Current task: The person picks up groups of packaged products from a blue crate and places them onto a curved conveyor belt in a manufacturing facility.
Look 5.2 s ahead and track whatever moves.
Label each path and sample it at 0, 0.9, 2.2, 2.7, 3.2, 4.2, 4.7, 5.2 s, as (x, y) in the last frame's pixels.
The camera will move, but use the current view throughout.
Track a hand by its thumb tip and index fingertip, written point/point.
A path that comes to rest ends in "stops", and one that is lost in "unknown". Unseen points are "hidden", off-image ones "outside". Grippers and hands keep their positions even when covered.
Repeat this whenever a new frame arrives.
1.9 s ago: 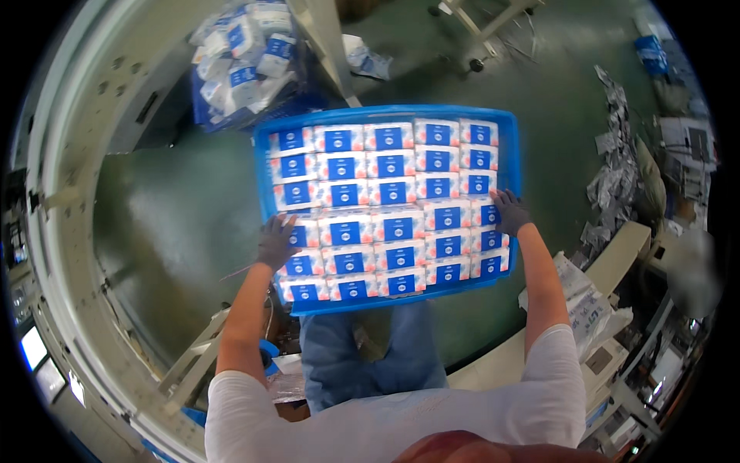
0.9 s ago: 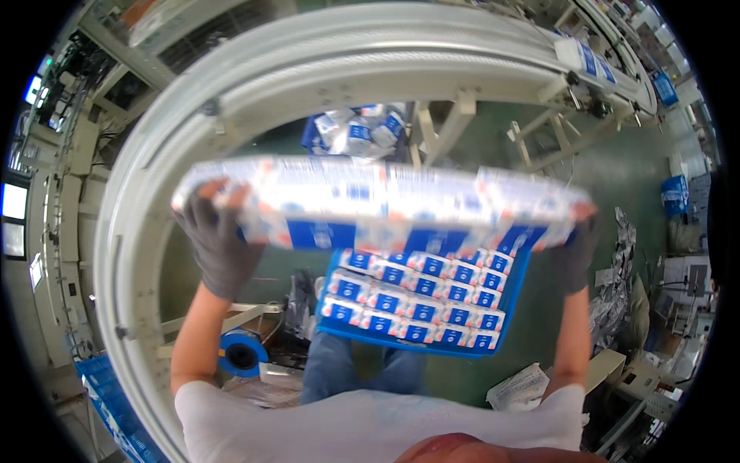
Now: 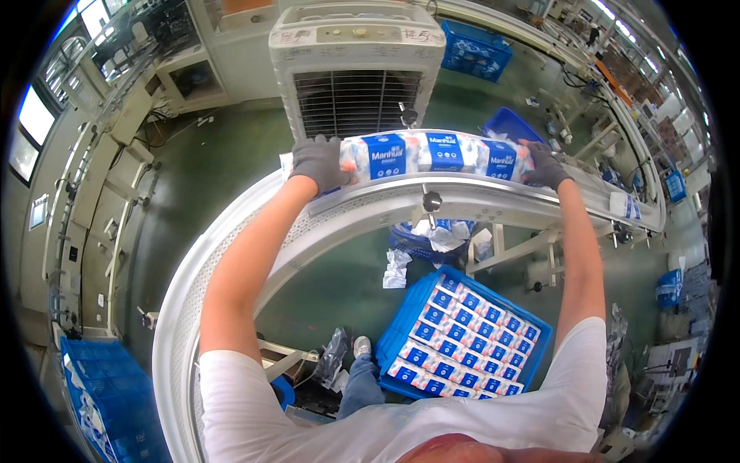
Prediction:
row of blue-and-white tissue packs: (425, 155) (423, 152) (197, 273) outside hidden hidden hidden hidden
row of blue-and-white tissue packs: (468, 379) (468, 379) (468, 379) (468, 379) (466, 378) (488, 367) (442, 176) (289, 191)
left hand: (352, 178)/(332, 154) (401, 167)/(381, 136) (349, 172)/(328, 180) (160, 368)/(158, 373) (414, 362)/(422, 341) (430, 359)/(444, 342) (281, 212)/(263, 172) (231, 268)/(202, 239)
right hand: (524, 180)/(521, 143) (428, 159)/(439, 132) (435, 215)/(430, 197) (534, 340)/(533, 334) (501, 402)/(507, 384) (516, 384)/(527, 365) (536, 182)/(554, 141) (398, 172)/(374, 131)

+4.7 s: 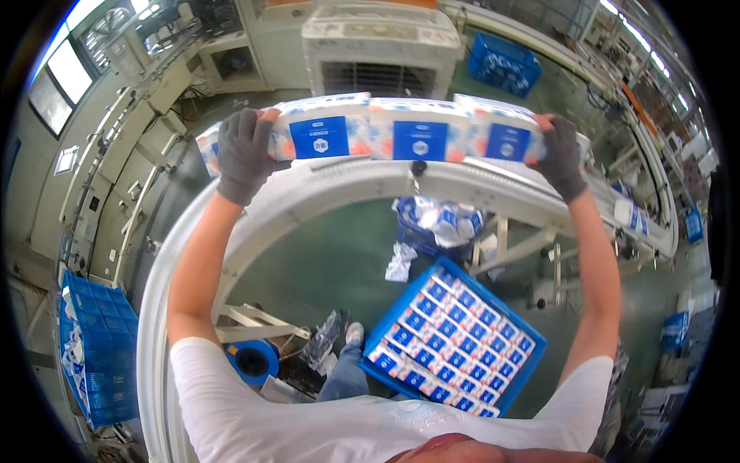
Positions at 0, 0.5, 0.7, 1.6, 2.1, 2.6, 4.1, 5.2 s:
row of blue-and-white tissue packs: (416, 132) (295, 149) (265, 154) hidden hidden hidden hidden hidden
row of blue-and-white tissue packs: (441, 391) (441, 391) (441, 391) (433, 393) (466, 380) (387, 110) hidden hidden
row of blue-and-white tissue packs: (457, 360) (457, 360) (457, 360) (457, 360) (457, 360) (457, 360) (451, 360) (500, 288)
left hand: (286, 154)/(275, 114) (239, 212)/(219, 185) (232, 227)/(210, 195) (382, 373)/(400, 359) (397, 352)/(410, 342) (285, 145)/(271, 113) (395, 332)/(409, 316) (375, 259)/(386, 235)
right hand: (522, 162)/(535, 120) (398, 150)/(381, 113) (426, 160)/(427, 127) (460, 418)/(477, 400) (499, 399)/(517, 380) (480, 134)/(493, 99) (484, 392)/(497, 379) (556, 316)/(578, 295)

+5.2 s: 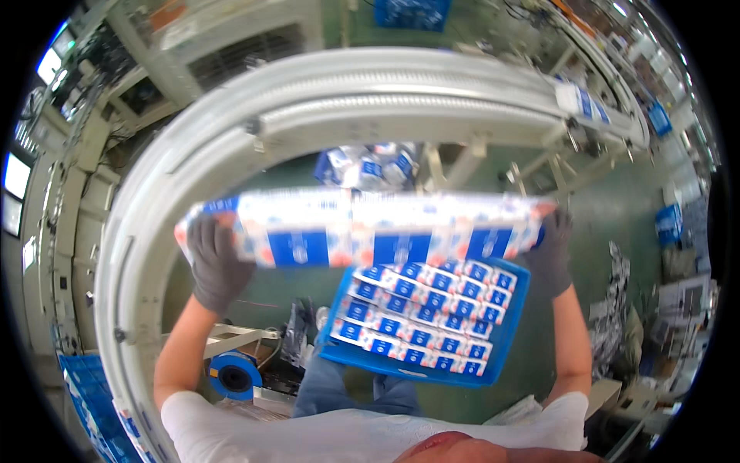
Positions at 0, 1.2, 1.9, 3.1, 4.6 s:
row of blue-and-white tissue packs: (395, 231) (159, 161) hidden hidden hidden
row of blue-and-white tissue packs: (420, 337) (420, 337) (411, 338) (392, 215) hidden
left hand: (241, 244)/(231, 215) (308, 321)/(310, 312) (343, 328)/(350, 301) (254, 227)/(246, 196) (349, 351)/(361, 325)
right hand: (515, 243)/(534, 209) (430, 296)/(437, 280) (475, 361)/(480, 338) (511, 238)/(534, 195) (455, 374)/(463, 352)

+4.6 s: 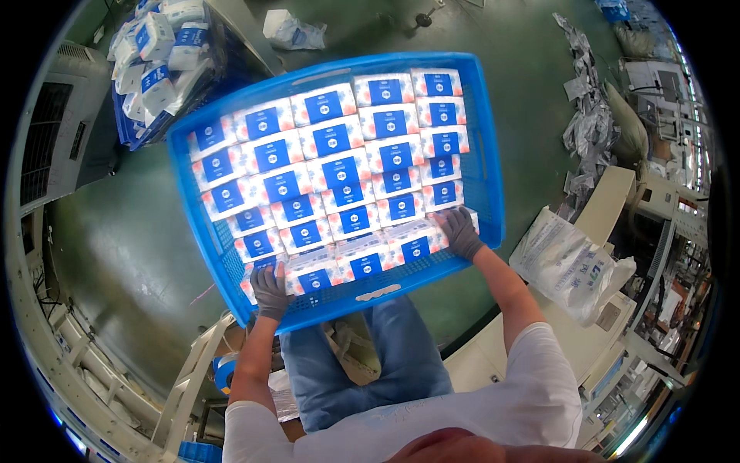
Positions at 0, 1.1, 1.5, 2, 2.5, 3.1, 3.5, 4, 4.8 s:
row of blue-and-white tissue packs: (340, 171) (340, 171) (340, 171) (342, 175) (346, 182) (337, 237) hidden hidden hidden

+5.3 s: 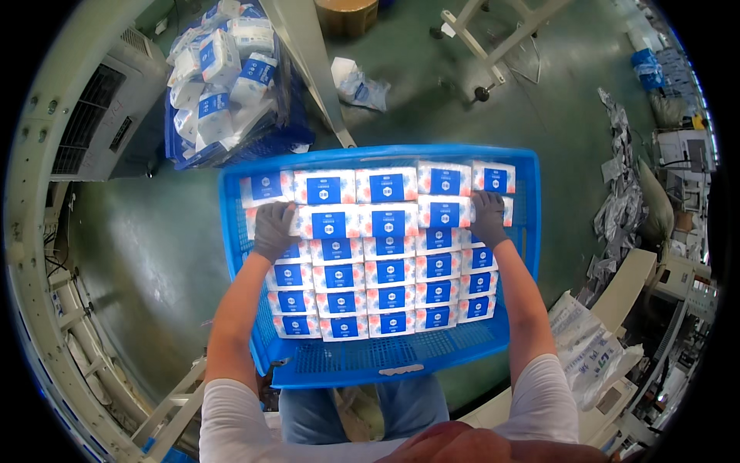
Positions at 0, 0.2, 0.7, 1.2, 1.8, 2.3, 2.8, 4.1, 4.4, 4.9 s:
row of blue-and-white tissue packs: (388, 221) (397, 244) hidden hidden hidden hidden hidden hidden hidden hidden
left hand: (298, 239)/(293, 206) (295, 264)/(290, 229) unknown
right hand: (465, 224)/(470, 195) (482, 246)/(488, 220) (583, 371)/(669, 219) unknown

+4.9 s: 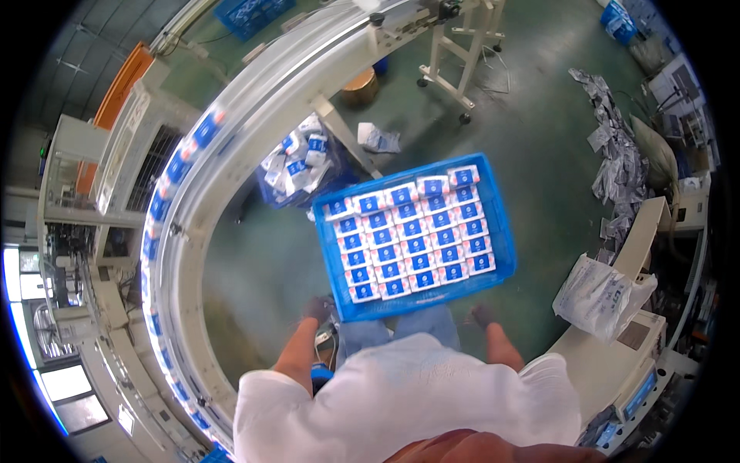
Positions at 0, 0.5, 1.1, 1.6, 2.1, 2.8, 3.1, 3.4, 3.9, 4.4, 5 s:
row of blue-and-white tissue packs: (401, 194) (402, 197) (403, 197) (389, 254) (190, 123) (239, 101) (209, 131) (207, 131) (207, 131) hidden hidden
left hand: (332, 307)/(325, 300) (352, 225)/(343, 206) (358, 220)/(352, 204) (317, 286)/(308, 265) (149, 206)/(125, 196) (202, 155)/(179, 153) (231, 128)/(208, 113) (324, 43)/(309, 11) (314, 121)/(308, 105) (396, 268)/(395, 260) (460, 192)/(456, 175)
right hand: (470, 311)/(475, 305) (470, 193)/(468, 171) (463, 192)/(459, 174) (483, 233)/(483, 208) (317, 27)/(305, 6) (422, 126)/(414, 102) (492, 260)/(496, 246) (488, 304)/(492, 297) (490, 325)/(493, 325) (470, 278)/(478, 277) (486, 267)/(482, 270)

